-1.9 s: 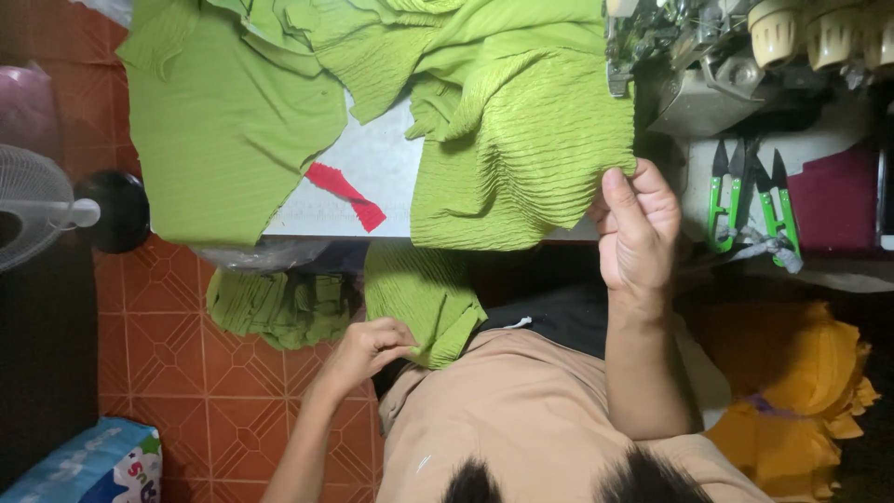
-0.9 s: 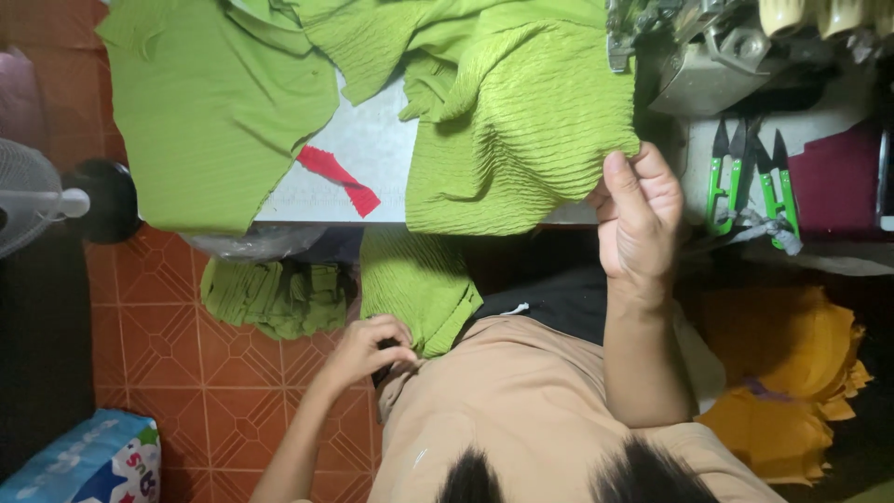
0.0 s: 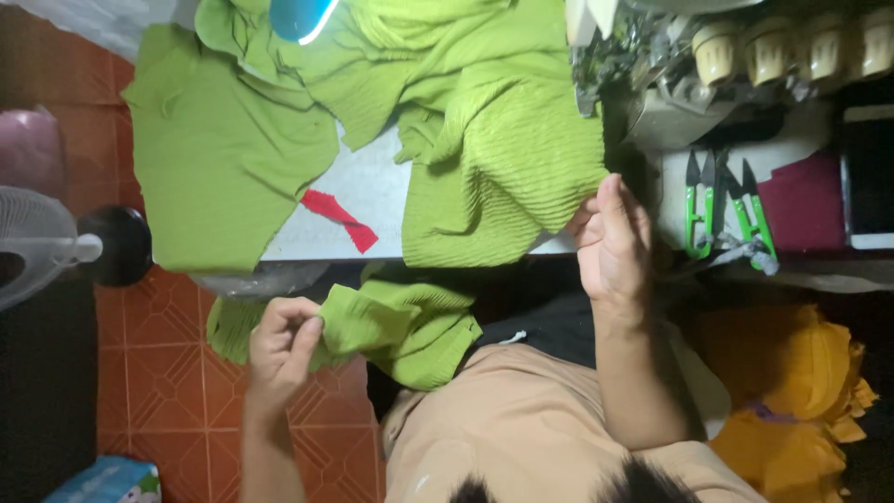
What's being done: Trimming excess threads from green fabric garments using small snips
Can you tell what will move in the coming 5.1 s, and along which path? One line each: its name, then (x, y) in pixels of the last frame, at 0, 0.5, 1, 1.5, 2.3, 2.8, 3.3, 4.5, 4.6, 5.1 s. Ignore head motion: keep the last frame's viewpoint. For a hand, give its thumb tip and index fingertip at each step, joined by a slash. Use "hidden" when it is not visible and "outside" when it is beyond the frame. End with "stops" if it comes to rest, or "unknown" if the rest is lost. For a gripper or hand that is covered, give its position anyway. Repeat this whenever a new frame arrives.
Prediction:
green ribbed fabric panel: (503, 175) (542, 44) (546, 228) (548, 223) (536, 208) (430, 153) (412, 151) (476, 107) (476, 107) hidden
green ribbed fabric panel: (377, 316) (535, 183) (530, 176) (535, 168) (526, 165) (512, 112) (494, 88) (421, 92) (421, 92) hidden
green ribbed fabric panel: (223, 168) (223, 168) (223, 168) (223, 168) (223, 168) (223, 168) (223, 168) (390, 303) (400, 309) (483, 143)
left hand: (322, 323)/(326, 321) (575, 115)/(571, 105) (563, 84)/(559, 75) (568, 94)/(560, 86) (568, 77)/(559, 72) (579, 125)/(565, 89) (544, 64)/(492, 2) (376, 295)/(376, 276) (353, 309)/(379, 252) (543, 98)/(544, 77)
right hand: (614, 181)/(599, 193) (666, 162)/(602, 186) (642, 179)/(576, 173) (580, 198)/(571, 224) (585, 201)/(573, 215) (584, 150)/(582, 185) (594, 157)/(580, 211) (368, 287)/(364, 258) (421, 289)/(438, 273) (598, 156)/(639, 105)

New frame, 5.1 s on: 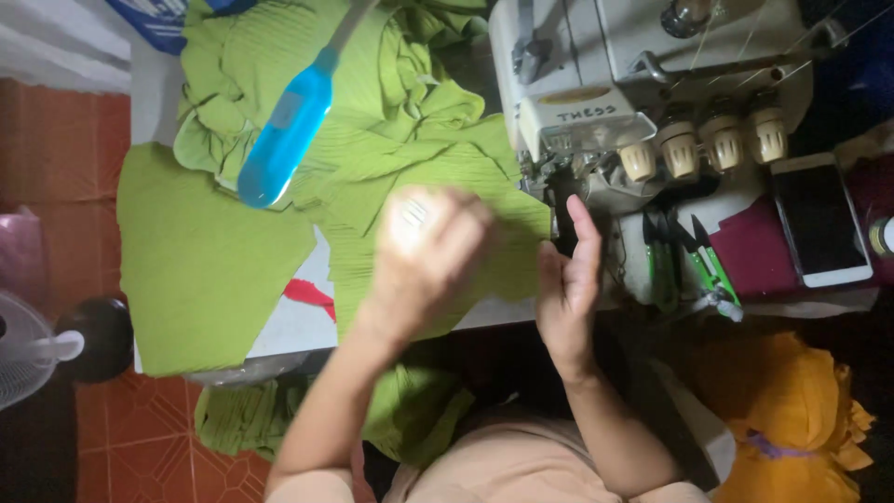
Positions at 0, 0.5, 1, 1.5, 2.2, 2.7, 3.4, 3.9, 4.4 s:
green ribbed fabric panel: (447, 231) (412, 253) (439, 260) (444, 257) (513, 219) (519, 222) (433, 312) stops
green ribbed fabric panel: hidden hidden (402, 409) (403, 403) (422, 234) (440, 220) (467, 240) (487, 259) (485, 258)
left hand: (487, 212)/(485, 194) (514, 242)/(516, 207) (405, 467)/(394, 425) (373, 431)/(360, 426) (483, 302)/(488, 283) (490, 274)/(504, 217) (450, 261)/(467, 258) (533, 204)/(525, 201) (538, 214)/(532, 209)
right hand: (549, 245)/(578, 199) (557, 252)/(585, 212) (540, 269)/(538, 257) (544, 269)/(542, 264) (525, 275)/(527, 255) (533, 280)/(534, 254) (537, 276)/(536, 250) (559, 287)/(541, 254) (561, 259)/(542, 249)

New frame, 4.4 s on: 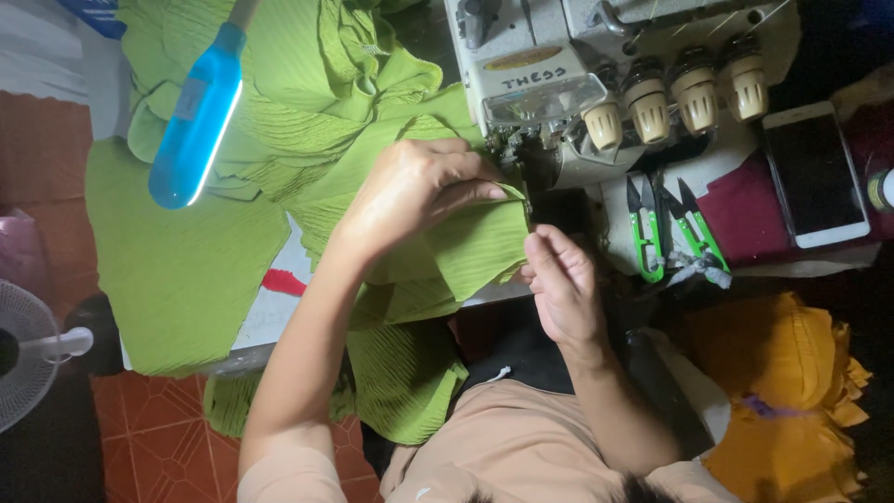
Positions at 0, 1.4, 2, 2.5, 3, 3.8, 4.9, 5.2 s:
green ribbed fabric panel: (405, 300) (351, 259) (403, 287) (406, 301) (306, 242) (325, 269) hidden hidden
green ribbed fabric panel: (454, 238) (408, 192) (407, 168) (403, 178) (351, 143) (353, 185) hidden hidden
green ribbed fabric panel: (179, 265) (179, 265) (179, 265) (179, 265) (179, 265) (102, 252) (415, 212) (418, 225)
green ribbed fabric panel: hidden hidden hidden (380, 395) (380, 395) (380, 395) (380, 395) (396, 375)
left hand: (500, 189)/(495, 184) (492, 220)/(490, 162) (475, 180)/(448, 99) (384, 166)/(384, 141) (240, 265)/(241, 268) (60, 253)/(62, 229) (449, 295)/(451, 286) (399, 435)/(391, 429)
right hand: (534, 233)/(515, 224) (511, 247)/(502, 226) (517, 219)/(497, 196) (504, 271)/(489, 246) (262, 215)/(320, 155) (356, 290)/(329, 262) (504, 246)/(499, 228) (501, 248)/(503, 238)

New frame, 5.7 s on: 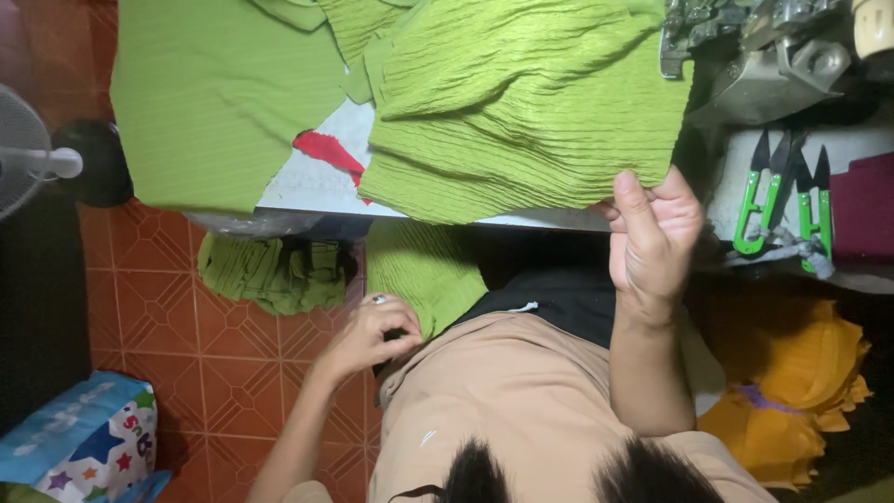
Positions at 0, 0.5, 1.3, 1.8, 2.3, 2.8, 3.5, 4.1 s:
green ribbed fabric panel: (524, 119) (521, 132) (525, 116) (535, 118) (556, 111) outside (452, 17) (458, 27)
green ribbed fabric panel: (426, 279) (417, 279) (425, 290) (410, 280) (374, 262) (566, 150) (565, 148) (576, 141)
left hand: (420, 345)/(415, 343) (401, 327)/(399, 330) (425, 362)/(412, 355) (347, 279)/(351, 280) (316, 252)/(326, 237) (651, 71)/(670, 52) (665, 60)/(680, 30) (669, 39)/(649, 34)
right hand: (623, 175)/(626, 160) (614, 175)/(614, 162) (618, 174)/(615, 160) (625, 174)/(625, 144) (642, 172)/(643, 169) (736, 165)/(649, 139) (641, 173)/(633, 160) (626, 187)/(652, 156)

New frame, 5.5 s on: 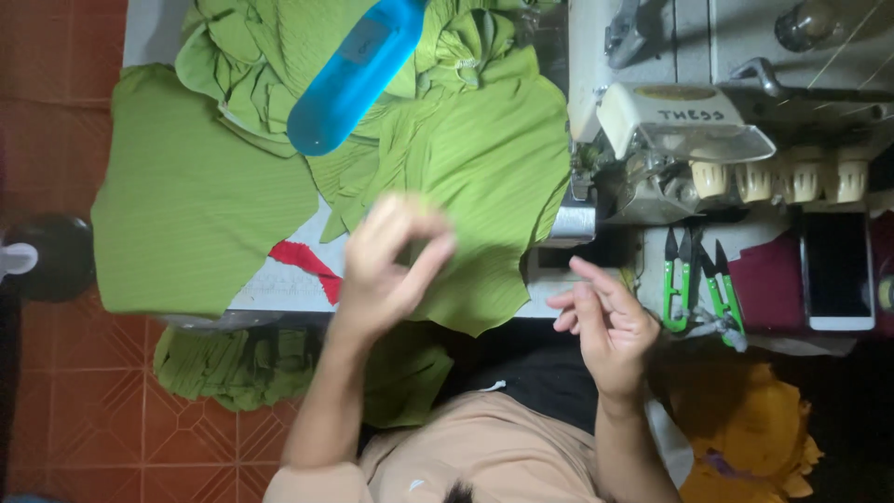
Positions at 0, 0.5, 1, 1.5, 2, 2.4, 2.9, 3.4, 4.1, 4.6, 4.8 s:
green ribbed fabric panel: (398, 175) (415, 187) (388, 168) (409, 251) hidden hidden hidden hidden hidden hidden hidden
green ribbed fabric panel: (475, 196) (450, 160) (406, 129) (447, 185) hidden hidden hidden hidden hidden hidden hidden
green ribbed fabric panel: (189, 196) (189, 196) (177, 187) (417, 373) (496, 215) (448, 221) (472, 221) (474, 221) (469, 212) (466, 218) (389, 267)
green ribbed fabric panel: (405, 374) (405, 374) (405, 374) (405, 374) (405, 374) (405, 374) (387, 360) (384, 367) (389, 357) (146, 232) (473, 180)
left hand: (458, 247)/(461, 231) (285, 244)/(260, 228) (71, 188)/(103, 188) (314, 331)/(349, 311) (492, 148)/(522, 116) (562, 222)/(580, 166) (406, 443)/(397, 415) (367, 411)/(384, 407) (372, 353)/(358, 346) (96, 309)/(67, 238) (546, 315)/(522, 270)
right hand: (576, 287)/(568, 264) (364, 277)/(391, 235) (298, 219)/(285, 175) (492, 338)/(472, 329) (587, 241)/(628, 199) (573, 253)/(632, 209) (567, 265)/(590, 245) (575, 264)/(589, 245) (586, 263)/(588, 250) (571, 274)/(581, 262) (565, 272)/(568, 257)

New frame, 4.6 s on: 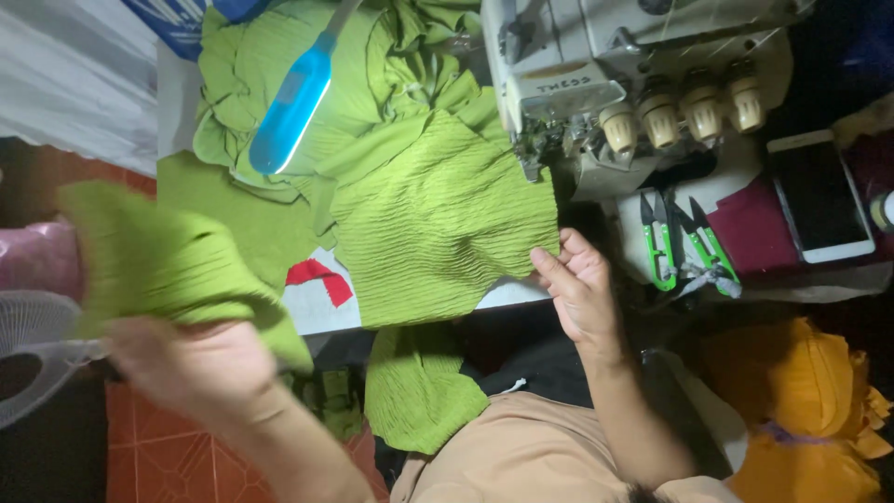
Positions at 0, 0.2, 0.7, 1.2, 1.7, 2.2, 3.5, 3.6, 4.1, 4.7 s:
green ribbed fabric panel: (440, 224) (381, 276) (452, 290) (460, 291) (465, 290) (456, 287) (441, 278) (441, 282) (432, 257) (357, 246)
green ribbed fabric panel: (175, 272) (437, 189) (453, 217) (467, 238) (470, 239) (453, 242) (416, 209) (412, 201) (415, 188) (375, 159)
left hand: (136, 317)/(115, 274) (486, 278)/(469, 248) (523, 178)/(497, 141) (511, 183)/(508, 179) (507, 180)/(500, 178) (495, 188)/(485, 186) (514, 192)/(492, 170) (508, 181)/(489, 154) (402, 190)/(405, 174) (291, 281)/(273, 266)
right hand: (534, 252)/(541, 239) (526, 250)/(527, 237) (529, 257)/(535, 232) (535, 263)/(536, 236) (540, 248)/(540, 233) (526, 273)/(519, 280) (535, 195)/(537, 240) (536, 193)/(541, 242) (501, 248)/(495, 266) (278, 124)/(289, 115)

